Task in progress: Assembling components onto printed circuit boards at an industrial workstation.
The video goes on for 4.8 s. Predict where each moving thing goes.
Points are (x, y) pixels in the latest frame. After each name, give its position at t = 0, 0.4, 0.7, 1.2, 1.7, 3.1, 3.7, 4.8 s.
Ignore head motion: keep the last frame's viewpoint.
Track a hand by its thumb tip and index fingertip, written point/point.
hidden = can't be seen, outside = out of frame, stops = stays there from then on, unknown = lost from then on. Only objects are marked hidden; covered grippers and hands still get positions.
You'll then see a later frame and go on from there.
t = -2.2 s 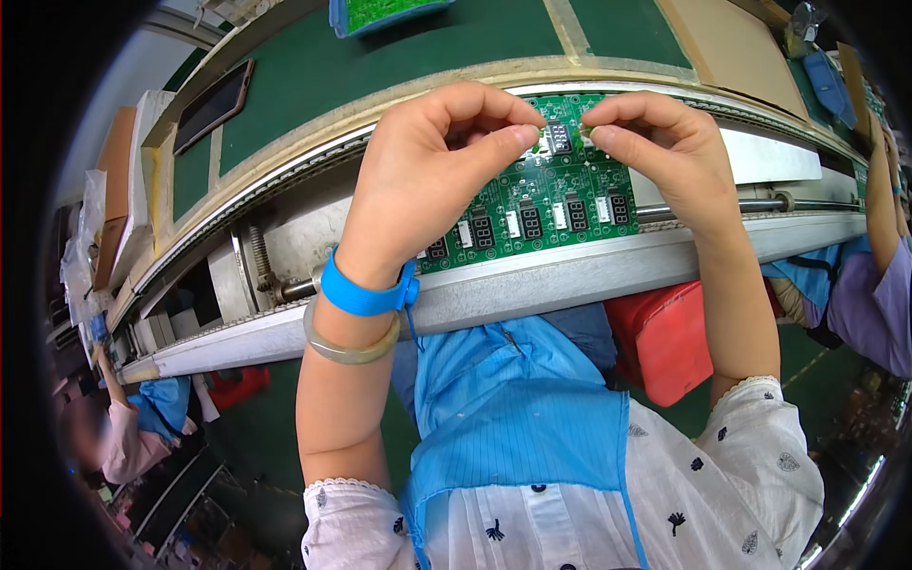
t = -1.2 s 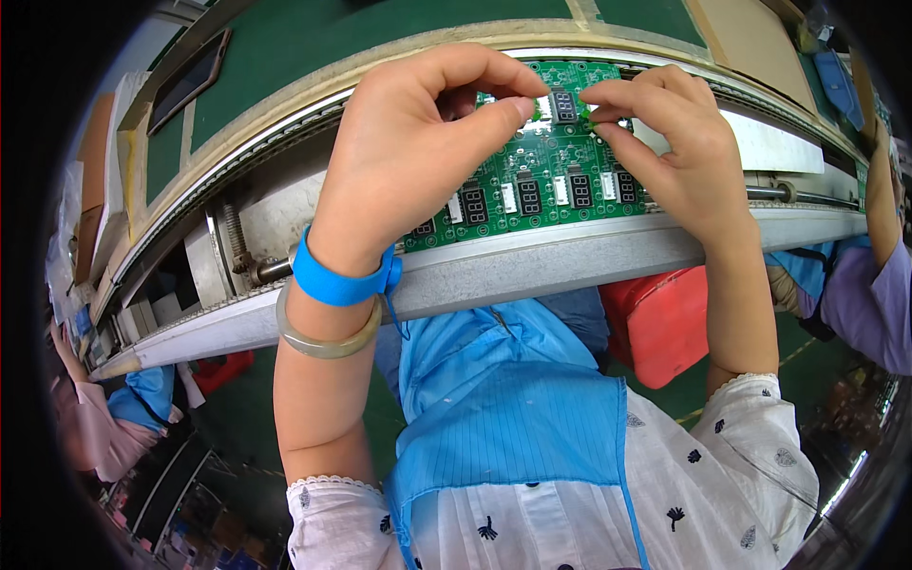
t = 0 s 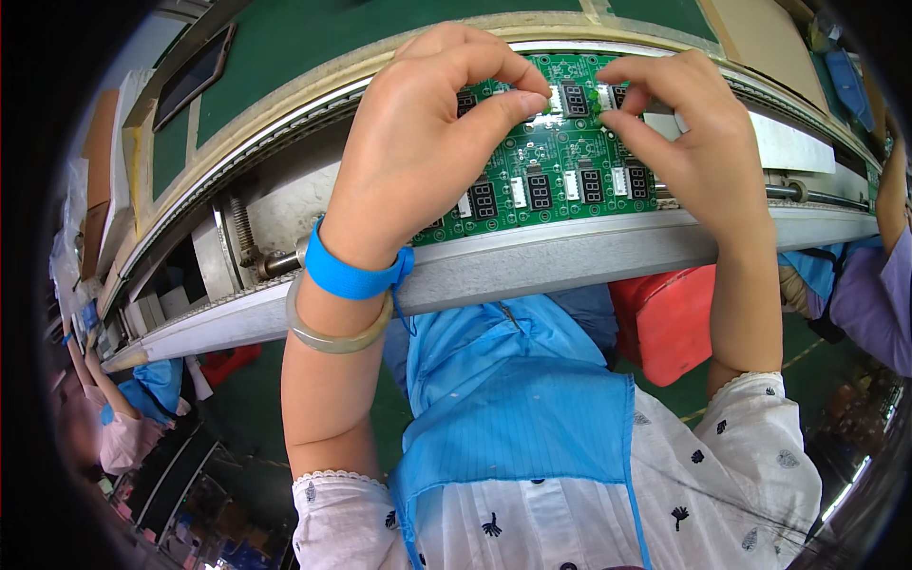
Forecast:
small green LED: hidden hidden hidden hidden hidden hidden (686, 105) (656, 121)
small green LED: hidden hidden hidden hidden hidden hidden (536, 57) (514, 56)
left hand: (523, 105)/(526, 87) (525, 112)/(530, 96) (528, 117)/(536, 104) (536, 119)/(542, 113) outside outside (533, 64)/(555, 40) (508, 70)/(526, 44)
right hand: (620, 114)/(603, 74) (639, 90)/(638, 52) (650, 92)/(653, 63) (676, 111)/(698, 79) outside outside (677, 104)/(667, 81) (658, 122)/(655, 98)

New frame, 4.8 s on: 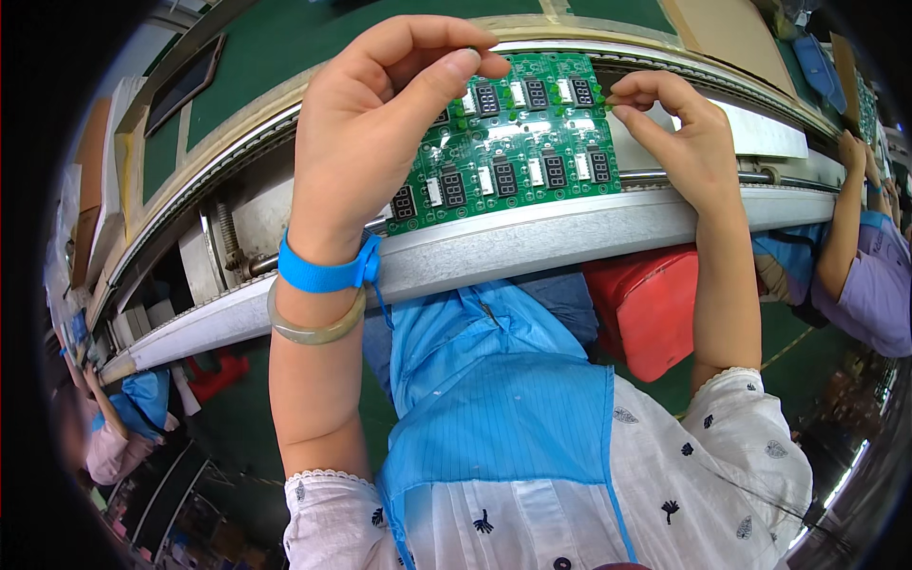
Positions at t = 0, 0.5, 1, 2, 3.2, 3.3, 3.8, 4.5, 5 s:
small green LED: (475, 53) (468, 54) (456, 28) (353, 92) (403, 132) (406, 138) (425, 167) (428, 175) (429, 178)
left hand: (470, 65)/(486, 42) (439, 87)/(455, 58) (441, 40)/(454, 19) (337, 99)/(352, 74) (389, 142)/(400, 119) (393, 149)/(404, 125) (413, 177)/(429, 154) (412, 182)/(430, 154) (407, 184)/(427, 147)
right hand: (620, 111)/(615, 89) (620, 111)/(611, 85) outside outside (499, 146)/(483, 127) (498, 155)/(486, 137) (503, 163)/(493, 147) unknown

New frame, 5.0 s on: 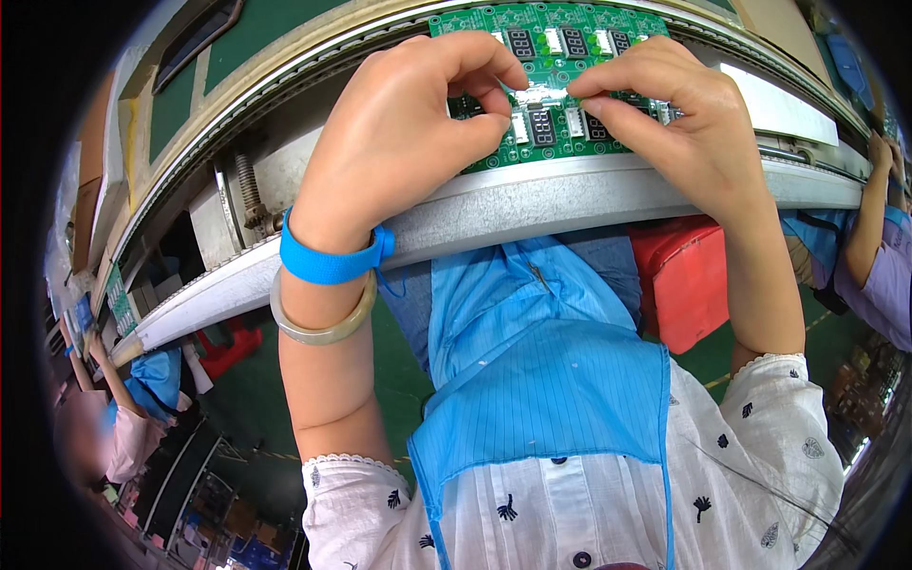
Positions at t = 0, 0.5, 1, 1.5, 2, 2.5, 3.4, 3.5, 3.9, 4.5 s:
small green LED: hidden hidden hidden hidden hidden hidden hidden hidden outside (673, 41)
small green LED: hidden hidden hidden hidden hidden hidden hidden hidden outside (615, 19)
left hand: (485, 119)/(509, 83) (495, 112)/(512, 81) (503, 94)/(497, 69) (501, 74)/(489, 49) (500, 70)/(486, 46) outside unknown
right hand: (603, 106)/(583, 87) (600, 112)/(578, 91) (594, 123)/(568, 98) (590, 119)/(557, 95) (590, 103)/(564, 72) outside outside unknown

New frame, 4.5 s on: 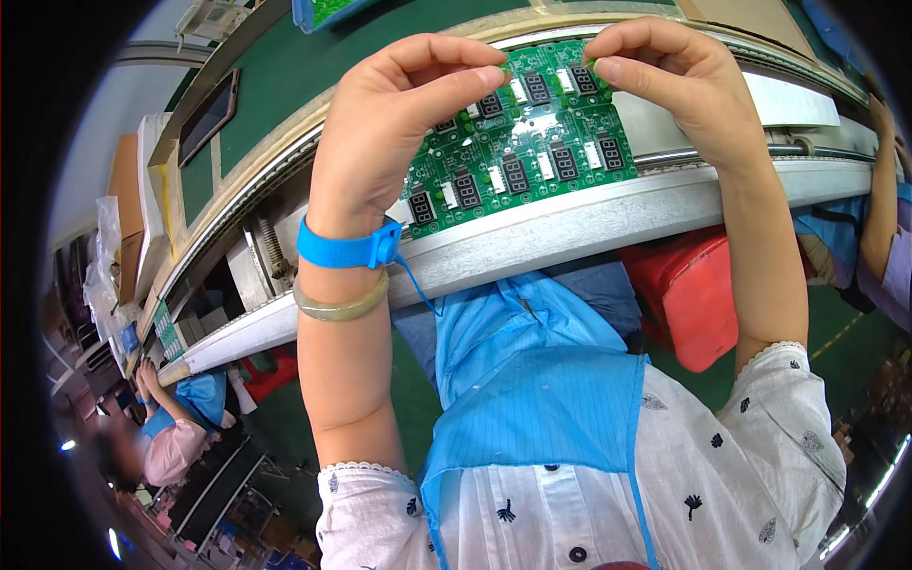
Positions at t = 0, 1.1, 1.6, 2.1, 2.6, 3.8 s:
small green LED: (590, 64) (604, 114) (587, 143) (584, 149) (582, 149) hidden
small green LED: (506, 71) (527, 93) (531, 102) (525, 105) (525, 103) (534, 143)
left hand: (492, 80)/(500, 59) (512, 99)/(516, 89) (512, 110)/(508, 105) (510, 110)/(506, 103) (511, 110)/(507, 107) (521, 146)/(516, 132)
right hand: (607, 69)/(591, 52) (618, 119)/(613, 106) (608, 145)/(600, 133) (602, 150)/(599, 137) (599, 149)/(603, 140) (631, 86)/(631, 78)

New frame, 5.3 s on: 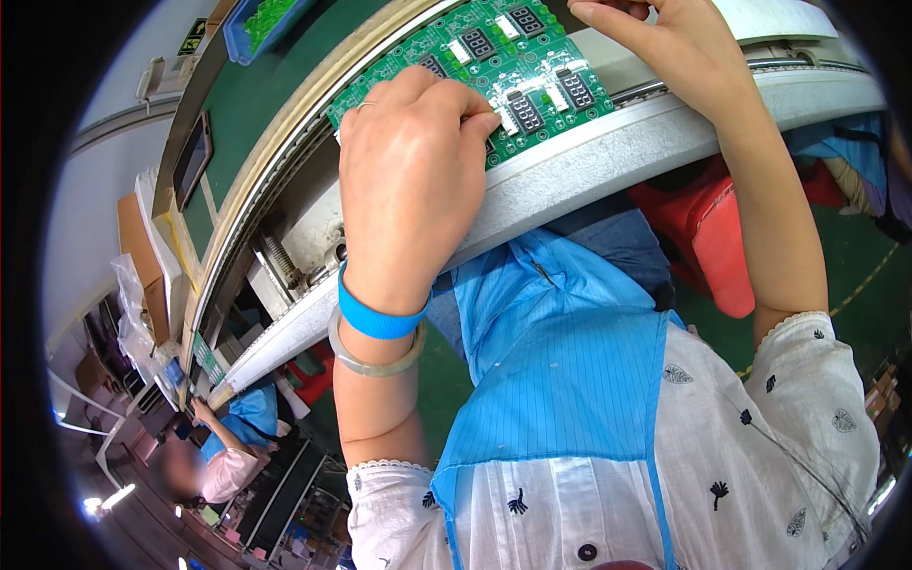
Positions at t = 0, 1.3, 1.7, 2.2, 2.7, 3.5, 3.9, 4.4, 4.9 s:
small green LED: hidden hidden hidden outside outside (592, 75) (590, 79) (579, 78) hidden
left hand: (480, 119)/(471, 116) (267, 113)/(270, 118) (277, 101)/(278, 104) (288, 97)/(289, 100) (285, 104)/(288, 105) (282, 107)/(285, 108) (284, 107)/(286, 107) (252, 90)/(253, 89) (268, 10)/(266, 8)
right hand: (589, 11)/(588, 7) (216, 32)/(222, 27) (282, 4)/(298, 1) outside outside (623, 68)/(611, 56) (619, 72)/(609, 55) outside outside

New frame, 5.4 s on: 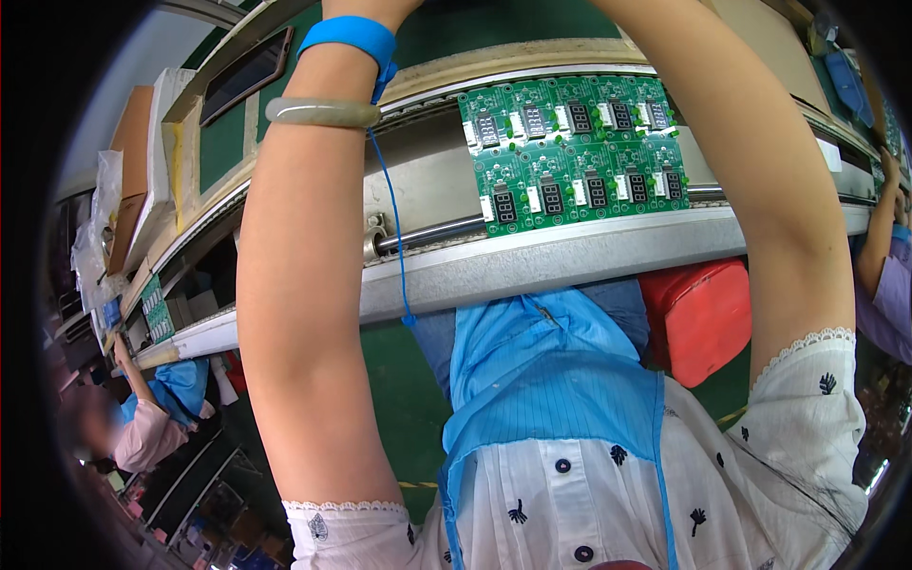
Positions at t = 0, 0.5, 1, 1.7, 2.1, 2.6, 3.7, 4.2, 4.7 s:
small green LED: hidden (588, 70) (611, 138) (575, 192) (574, 192) (579, 192) hidden hidden hidden
small green LED: hidden (480, 72) (500, 158) (495, 172) (493, 174) (496, 169) (503, 191) (523, 199) (525, 199)
left hand: outside (471, 77)/(478, 65) (488, 164)/(495, 140) (480, 183)/(483, 160) (481, 186)/(483, 165) (482, 178)/(484, 167) (489, 198)/(493, 176) (510, 208)/(527, 184) (507, 209)/(539, 169)
right hand: outside (611, 69)/(584, 50) (625, 149)/(606, 119) (592, 196)/(591, 186) (593, 198)/(589, 190) (593, 195)/(589, 187) (619, 175)/(621, 159) (634, 173)/(633, 159) (634, 175)/(635, 160)

